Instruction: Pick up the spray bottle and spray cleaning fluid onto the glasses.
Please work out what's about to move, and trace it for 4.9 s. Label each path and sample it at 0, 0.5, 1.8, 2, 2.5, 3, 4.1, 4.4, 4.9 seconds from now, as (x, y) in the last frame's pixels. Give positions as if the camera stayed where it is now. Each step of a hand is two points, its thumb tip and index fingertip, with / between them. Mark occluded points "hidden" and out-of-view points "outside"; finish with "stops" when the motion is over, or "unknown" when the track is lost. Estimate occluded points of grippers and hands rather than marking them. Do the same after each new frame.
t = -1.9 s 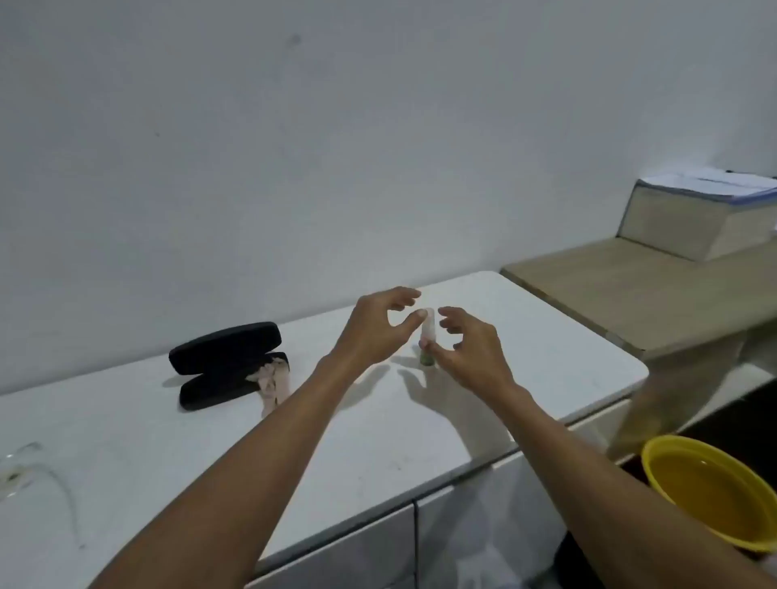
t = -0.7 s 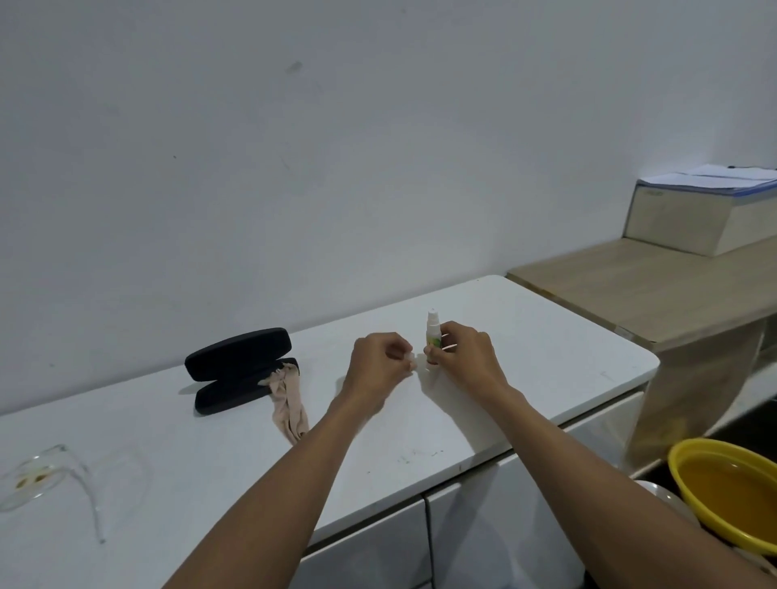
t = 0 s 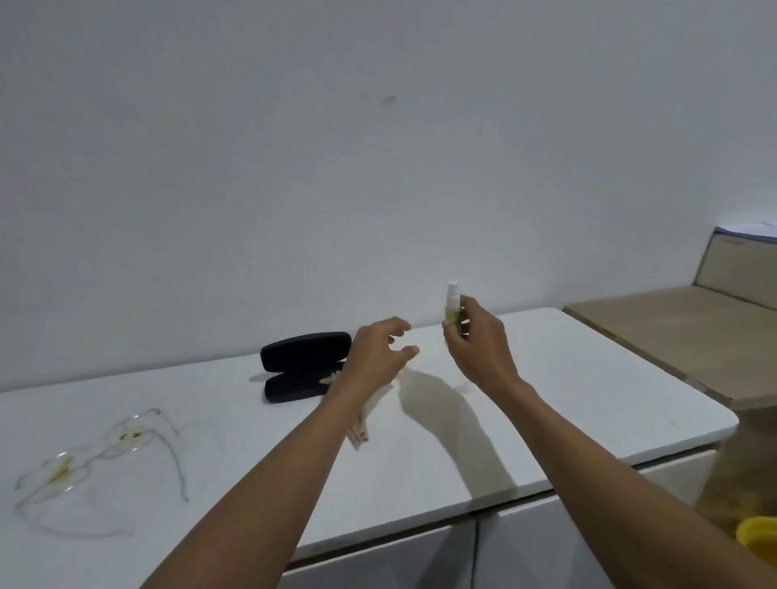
small spray bottle with green label: (453, 308) (218, 335) (212, 354) (224, 369) (158, 393) (148, 389) (106, 394) (103, 393) (100, 391)
clear-framed glasses: (97, 455) (97, 455) (91, 447) (90, 429) (95, 392) (92, 388) (99, 382) (102, 381) (91, 385)
left hand: (415, 349)/(409, 330) (178, 363)/(177, 351) (21, 473)/(13, 466) (12, 462)/(7, 451) (9, 425)/outside (0, 422)/outside (12, 415)/outside (11, 415)/(1, 409) (0, 420)/outside
right hand: (451, 321)/(449, 310) (222, 349)/(205, 300) (215, 367)/(210, 312) (226, 384)/(208, 338) (149, 399)/(132, 364) (139, 388)/(122, 360) (99, 394)/(79, 357) (68, 409)/(47, 370) (97, 388)/(86, 354)

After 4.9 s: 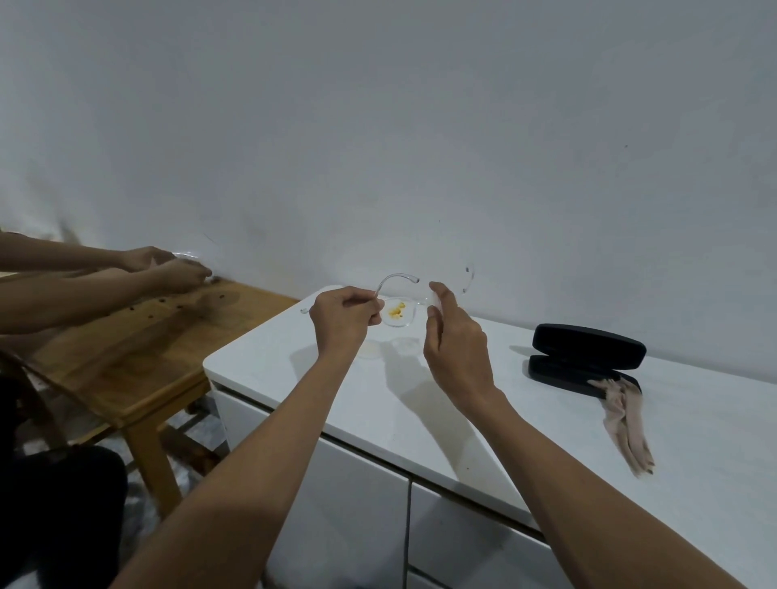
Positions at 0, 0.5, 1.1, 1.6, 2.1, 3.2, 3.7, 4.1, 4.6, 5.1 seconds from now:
small spray bottle with green label: (436, 311) (472, 319) (464, 313) (426, 315) (422, 315) outside outside outside outside outside
clear-framed glasses: (419, 304) (419, 281) (421, 281) (433, 275) (428, 278) (511, 313) (528, 319) (538, 323) stops
left hand: (378, 306)/(373, 300) (376, 285)/(370, 280) (377, 286)/(372, 278) (389, 276)/(383, 269) (385, 283)/(379, 276) (470, 312)/(464, 304) (482, 315)/(478, 308) (491, 319)/(485, 311) stops
right hand: (437, 308)/(435, 281) (478, 301)/(470, 287) (461, 294)/(457, 286) (424, 297)/(416, 290) (421, 300)/(413, 294) (767, 407)/outside outside outside outside outside

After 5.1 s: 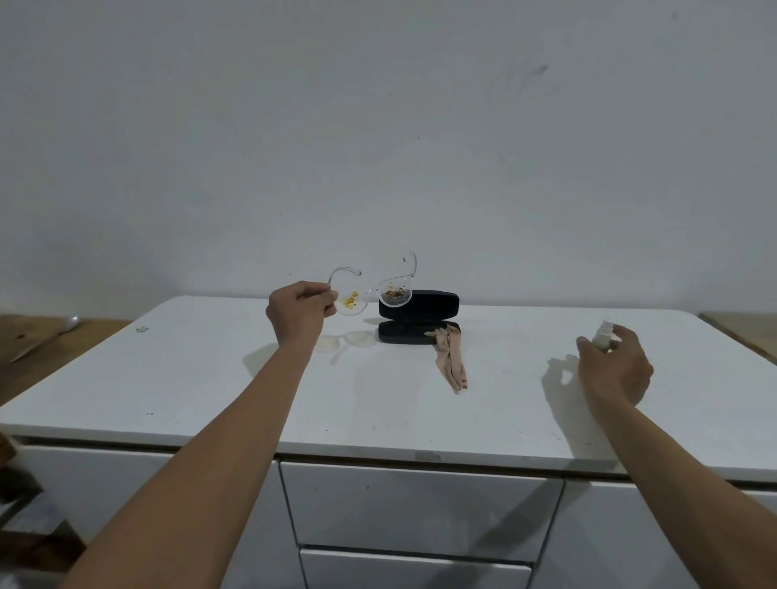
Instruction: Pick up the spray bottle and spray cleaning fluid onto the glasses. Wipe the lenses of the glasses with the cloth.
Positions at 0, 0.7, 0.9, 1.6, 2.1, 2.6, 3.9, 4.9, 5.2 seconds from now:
clear-framed glasses: (373, 294) (349, 298) (343, 300) (345, 299) (347, 296) (349, 296) (343, 286) (346, 294) (341, 296)
beige cleaning cloth: (450, 357) (450, 357) (450, 355) (393, 319) (365, 308) (366, 304) (355, 295) (356, 305) (366, 314)
left hand: (334, 297)/(329, 290) (309, 304)/(304, 299) (304, 306)/(299, 300) (304, 305)/(301, 300) (307, 303)/(301, 301) (311, 304)/(305, 302) (303, 294)/(298, 293) (304, 299)/(299, 297) (297, 304)/(291, 304)
right hand: (587, 340)/(613, 330) (459, 360)/(441, 361) (456, 370)/(446, 367) (402, 308)/(394, 309) (375, 283)/(367, 284) (379, 277)/(378, 275) (360, 276)/(359, 272) (361, 293)/(357, 296) (375, 301)/(371, 305)

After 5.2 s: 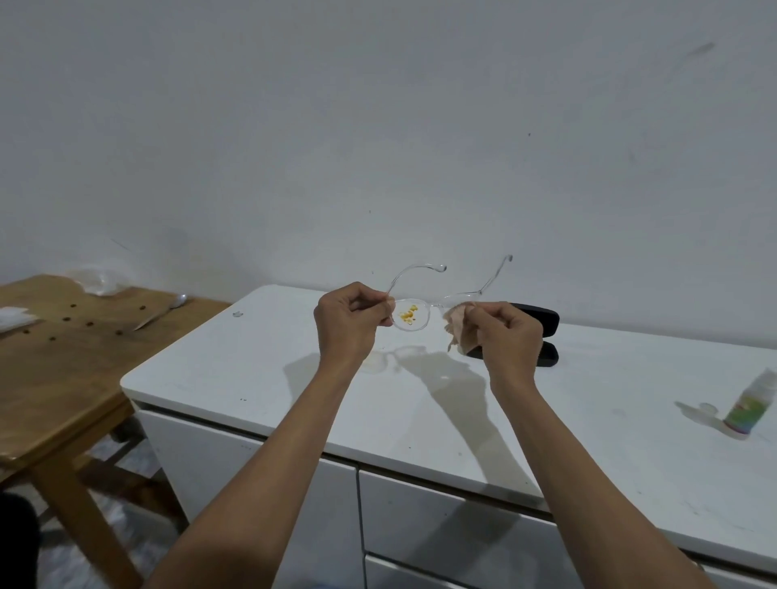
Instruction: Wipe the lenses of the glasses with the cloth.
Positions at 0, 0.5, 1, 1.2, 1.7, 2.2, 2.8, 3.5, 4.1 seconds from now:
clear-framed glasses: (435, 306) (445, 295) (447, 307) (447, 302) (442, 306) (439, 300) (446, 301) (446, 294) (452, 299)
beige cleaning cloth: (459, 327) (455, 302) (466, 308) (458, 306) (460, 316) (419, 325) (412, 329) (415, 319) (427, 321)
left hand: (388, 309)/(383, 309) (402, 297)/(397, 298) (399, 312)/(394, 311) (404, 309)/(401, 307) (393, 309)/(393, 307) (394, 312)/(395, 312) (402, 318)/(404, 312) (406, 311)/(405, 310) (410, 314)/(407, 314)
right hand: (471, 314)/(467, 319) (457, 289)/(460, 289) (473, 293)/(473, 290) (459, 291)/(461, 287) (469, 304)/(466, 303) (428, 315)/(425, 310) (415, 316)/(411, 314) (425, 310)/(414, 304) (440, 311)/(436, 306)

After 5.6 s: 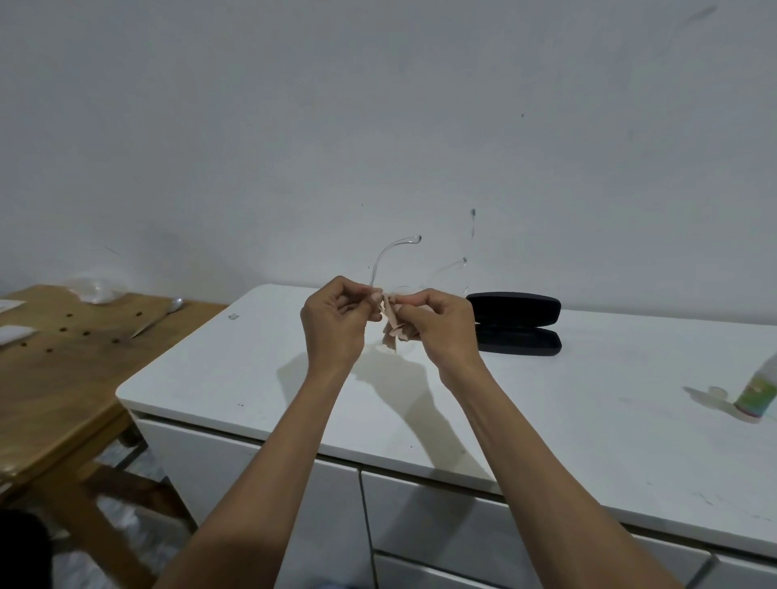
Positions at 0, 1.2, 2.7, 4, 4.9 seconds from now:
clear-framed glasses: (424, 285) (435, 287) (425, 280) (344, 323) (340, 341)
beige cleaning cloth: (392, 321) (396, 319) (396, 309) (440, 332) (457, 325)
left hand: (373, 298)/(370, 300) (388, 299)/(386, 301) (379, 298)/(378, 302) (301, 322)/(303, 314) (285, 348)/(296, 338)
right hand: (403, 312)/(395, 308) (397, 307)/(401, 307) (413, 301)/(394, 296) (450, 316)/(443, 313) (460, 308)/(451, 307)

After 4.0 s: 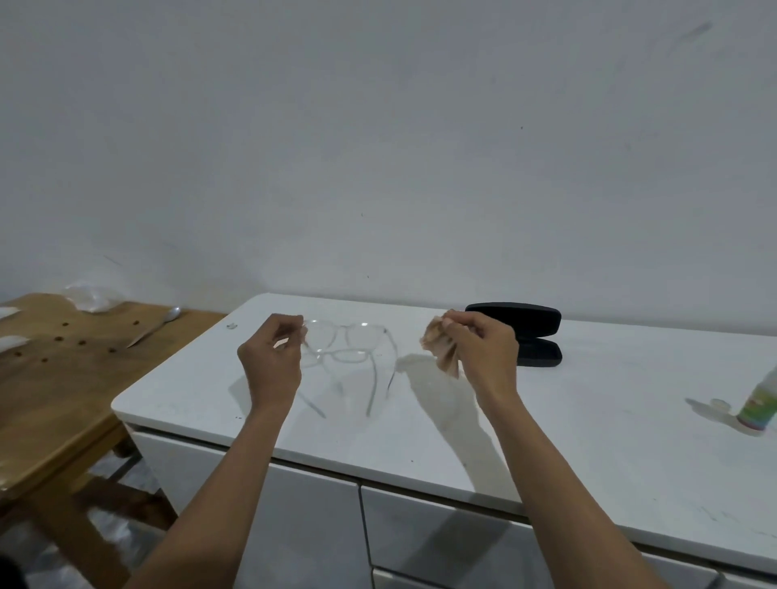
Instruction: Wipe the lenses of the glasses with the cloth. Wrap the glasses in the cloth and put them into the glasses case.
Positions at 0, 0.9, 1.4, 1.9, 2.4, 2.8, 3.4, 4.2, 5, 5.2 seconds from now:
clear-framed glasses: (344, 334) (339, 352) stops
beige cleaning cloth: (441, 344) (458, 336) (451, 332) (501, 310) (555, 321) (542, 314) (532, 330) (532, 316) (524, 403) (523, 417)
left hand: (300, 333)/(302, 325) (284, 360)/(295, 349) (320, 321)/(311, 312) (488, 301)/(485, 296) (539, 282)/(534, 296) (530, 277)/(530, 277) (524, 283)/(527, 289) (500, 275)/(493, 273) (473, 407)/(487, 405) (469, 442)/(483, 443)
right hand: (451, 328)/(443, 324) (461, 320)/(451, 319) (451, 311)/(445, 308) (516, 280)/(509, 263) (547, 302)/(542, 271) (564, 284)/(558, 274) (552, 288)/(554, 274) (573, 275)/(573, 273) (585, 428)/(570, 423) (586, 454)/(569, 448)

